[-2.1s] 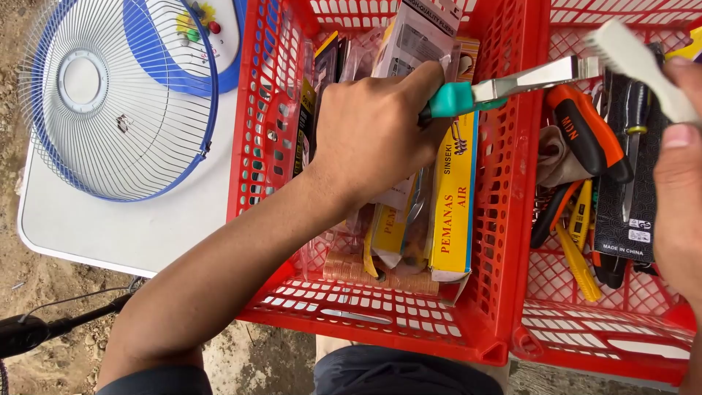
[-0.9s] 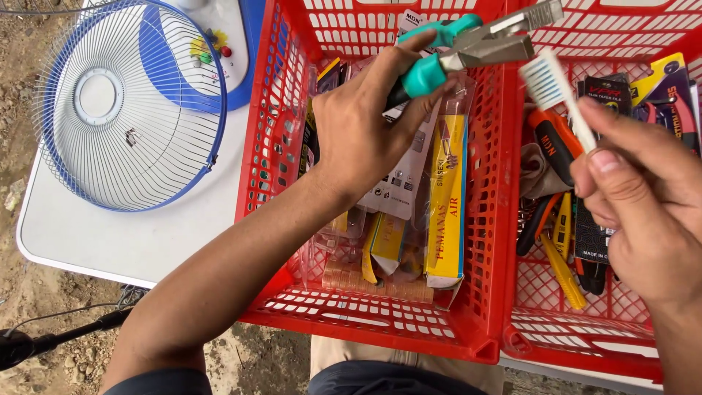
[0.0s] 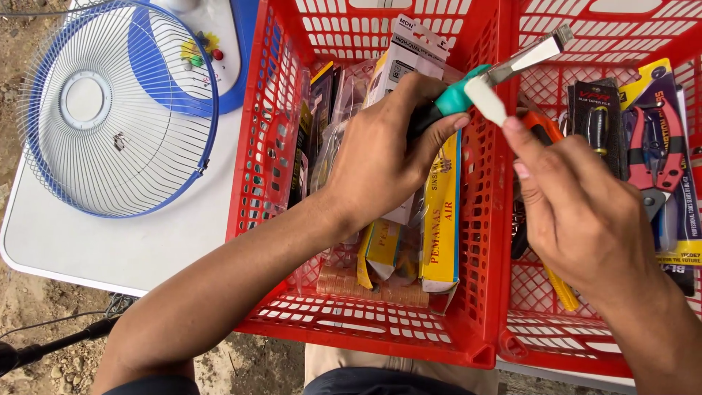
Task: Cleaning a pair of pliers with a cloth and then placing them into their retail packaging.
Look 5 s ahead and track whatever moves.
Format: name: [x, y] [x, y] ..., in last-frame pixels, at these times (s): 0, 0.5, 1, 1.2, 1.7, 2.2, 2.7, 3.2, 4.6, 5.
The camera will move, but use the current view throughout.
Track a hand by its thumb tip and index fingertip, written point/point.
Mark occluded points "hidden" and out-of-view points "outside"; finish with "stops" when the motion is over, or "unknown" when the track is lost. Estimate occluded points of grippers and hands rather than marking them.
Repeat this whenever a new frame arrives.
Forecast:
teal-handled pliers: [469, 90] [477, 84] [476, 80] [466, 68] [475, 85] [452, 70] [469, 99] [473, 122] [464, 102] [466, 91]
white toothbrush: [509, 123] [527, 126] [514, 134] [531, 138] [560, 145] [602, 132] [537, 132] [547, 136] [557, 124] [600, 114]
left hand: [462, 125]/[444, 98] [464, 134]/[439, 102] [462, 130]/[435, 103] [457, 119]/[435, 87] [464, 135]/[438, 100] [405, 75]/[403, 109] [433, 105]/[423, 127] [442, 119]/[426, 145] [442, 117]/[418, 121] [448, 132]/[426, 110]
right hand: [521, 171]/[516, 130] [539, 165]/[536, 125] [529, 175]/[525, 136] [554, 174]/[540, 135] [570, 176]/[575, 147] [602, 169]/[622, 124] [556, 156]/[550, 121] [584, 163]/[566, 126] [584, 154]/[580, 115] [615, 147]/[616, 104]

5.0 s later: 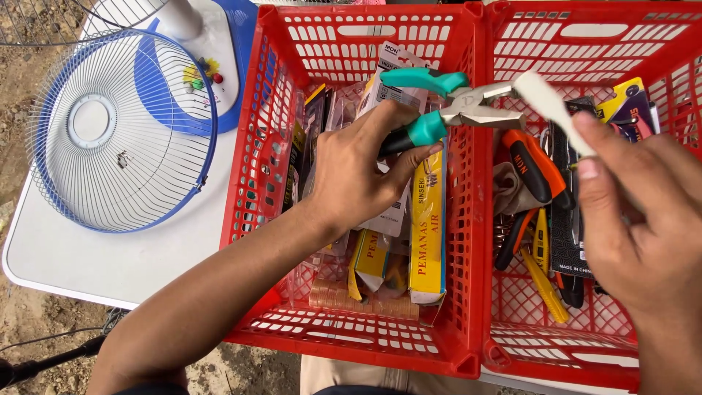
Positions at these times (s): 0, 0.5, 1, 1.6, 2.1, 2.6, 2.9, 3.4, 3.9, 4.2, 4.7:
teal-handled pliers: [444, 110] [452, 107] [410, 157] [431, 132] [427, 178] [427, 182] [427, 176] [423, 179] [389, 188] [389, 195] [445, 157]
white toothbrush: [570, 129] [652, 115] [537, 145] [480, 214] [538, 189] [511, 189] [510, 189] [511, 186] [491, 217] [510, 190] [591, 146]
left hand: [429, 147]/[408, 128] [404, 135]/[410, 131] [390, 133]/[378, 148] [409, 156]/[392, 157] [405, 155]/[397, 179] [405, 159]/[395, 185] [404, 154]/[395, 179] [404, 156]/[405, 185] [384, 168]/[379, 196] [392, 181]/[389, 210] [413, 166]/[406, 183]
right hand: [586, 160]/[584, 120] [655, 158]/[674, 100] [556, 175]/[550, 131] [450, 282]/[466, 223] [533, 214]/[520, 158] [511, 207]/[514, 159] [517, 210]/[518, 163] [520, 210]/[524, 164] [498, 229]/[500, 185] [519, 201]/[522, 164] [593, 164]/[593, 127]

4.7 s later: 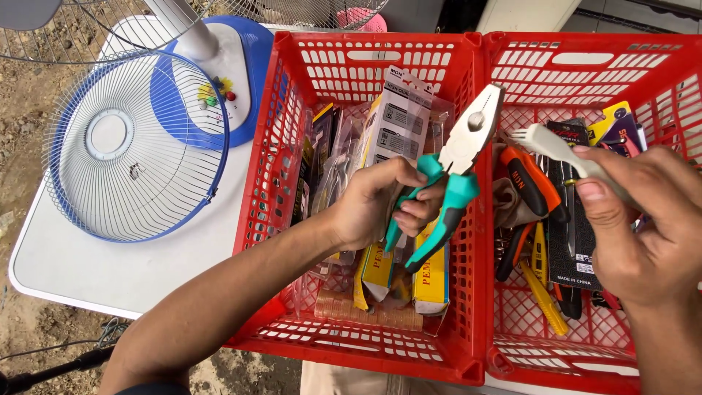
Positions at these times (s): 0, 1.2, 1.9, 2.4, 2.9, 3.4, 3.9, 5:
teal-handled pliers: [448, 173] [447, 167] [445, 165] [446, 169] [453, 177] [449, 144] [444, 122] [479, 178]
white toothbrush: [581, 166] [512, 183] [527, 164] [529, 187] [584, 140] [555, 163] [504, 184] [518, 162]
left hand: [418, 181]/[411, 197] [433, 183]/[441, 189] [427, 181]/[420, 186] [426, 180]/[419, 189] [436, 186]/[435, 196] [447, 178]/[441, 157] [452, 181]/[448, 127] [443, 177]/[470, 169]
right hand: [584, 181]/[583, 148] [527, 199]/[527, 168] [539, 183]/[541, 151] [543, 200]/[544, 173] [592, 158]/[600, 125] [564, 185]/[566, 149] [519, 204]/[515, 173] [508, 205]/[502, 186]

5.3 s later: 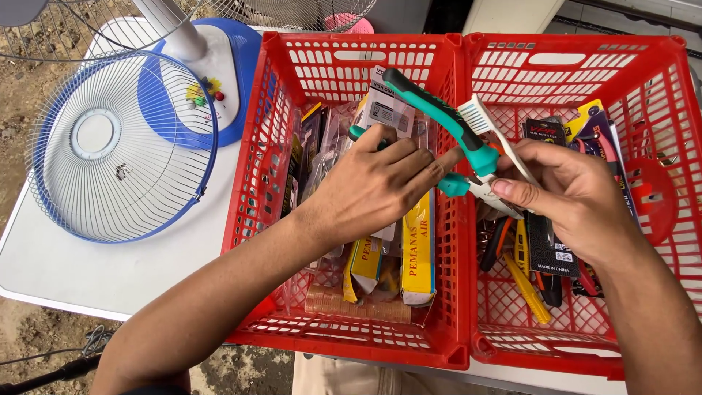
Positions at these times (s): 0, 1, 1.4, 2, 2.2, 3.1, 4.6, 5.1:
teal-handled pliers: [466, 173] [449, 130] [439, 124] [400, 127] [400, 137] [418, 177] [426, 166] [437, 192]
white toothbrush: [507, 149] [546, 202] stops
off-white cloth: [490, 198] [490, 198] [488, 204] [576, 135] [577, 147] [521, 201] [480, 180] [470, 203]
left hand: [428, 176]/[459, 147] [389, 153]/[428, 115] [408, 155]/[429, 118] [412, 132]/[396, 148] [424, 150]/[403, 169] [443, 192]/[399, 197] [443, 184]/[445, 189] [452, 211]/[450, 214]
right hand: [500, 194]/[490, 167] [553, 204]/[548, 187] [493, 229]/[484, 187] [620, 100]/[644, 95] [622, 99]/[625, 91] [570, 168]/[541, 172] [502, 171]/[516, 131] [467, 199]/[460, 169]

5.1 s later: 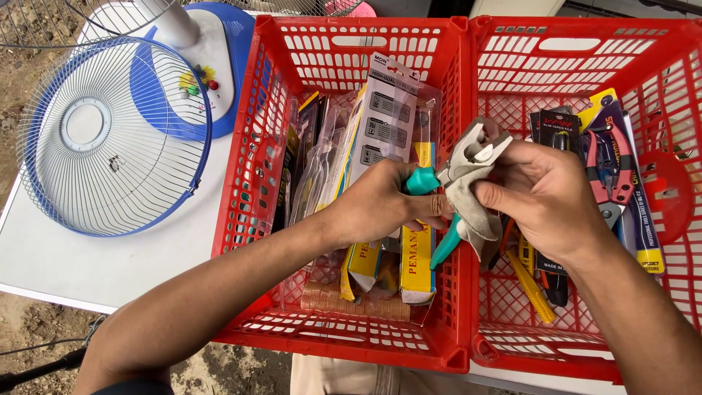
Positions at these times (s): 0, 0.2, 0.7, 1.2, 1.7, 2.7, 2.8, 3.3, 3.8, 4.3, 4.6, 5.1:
teal-handled pliers: [441, 187] [440, 185] [441, 179] [436, 164] [433, 164] [427, 160] [428, 162] [430, 170] [429, 171] [427, 171] [425, 169] [441, 152]
off-white cloth: [476, 200] [482, 198] [482, 193] [512, 173] [468, 173] [597, 176] [601, 176] [464, 166] [462, 173] [469, 180] [456, 166] [479, 151]
left hand: [456, 208]/[454, 210] [461, 200]/[456, 208] [457, 196]/[450, 201] [451, 186]/[417, 199] [445, 182]/[451, 181] [441, 180]/[438, 189] [438, 181]/[439, 188] [443, 193]/[448, 192] [440, 195]/[434, 197] [443, 197]/[425, 203] [431, 191]/[412, 191] [443, 178]/[414, 168]
right hand: [473, 194]/[465, 162] [483, 175]/[473, 178] [474, 192]/[472, 151] [532, 134]/[532, 130] [472, 179]/[469, 167] unknown

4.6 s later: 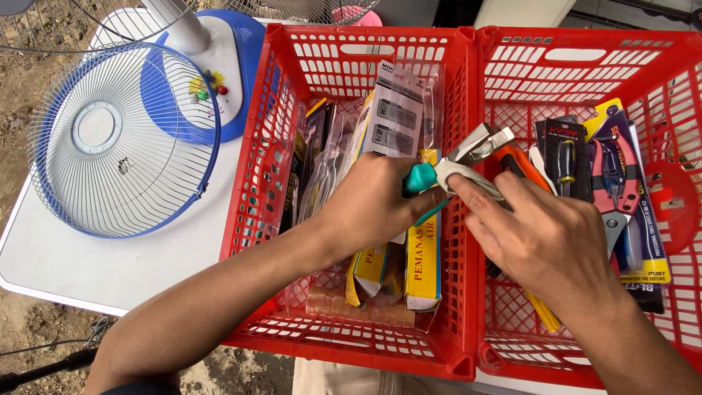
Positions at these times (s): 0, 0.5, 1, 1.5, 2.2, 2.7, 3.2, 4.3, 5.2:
teal-handled pliers: [432, 178] [449, 162] [454, 166] [454, 168] [450, 177] [456, 184] [453, 186] [449, 170] [441, 176]
off-white cloth: [463, 176] [486, 161] [527, 147] [503, 155] [499, 172] [483, 192] [490, 224] [509, 196] [515, 209]
left hand: [438, 200]/[419, 199] [451, 188]/[422, 177] [456, 192]/[439, 183] [454, 191]/[429, 181] [448, 197]/[431, 186] [453, 206]/[435, 191] [443, 208]/[436, 182] [431, 179]/[431, 168] [418, 185]/[427, 175]
right hand: [472, 211]/[457, 178] [511, 180]/[481, 161] [543, 173]/[524, 152] [519, 177]/[502, 153] [490, 171]/[493, 172] [479, 185]/[476, 186] [479, 217]/[493, 226] [491, 206]/[508, 161] [516, 202]/[506, 180]

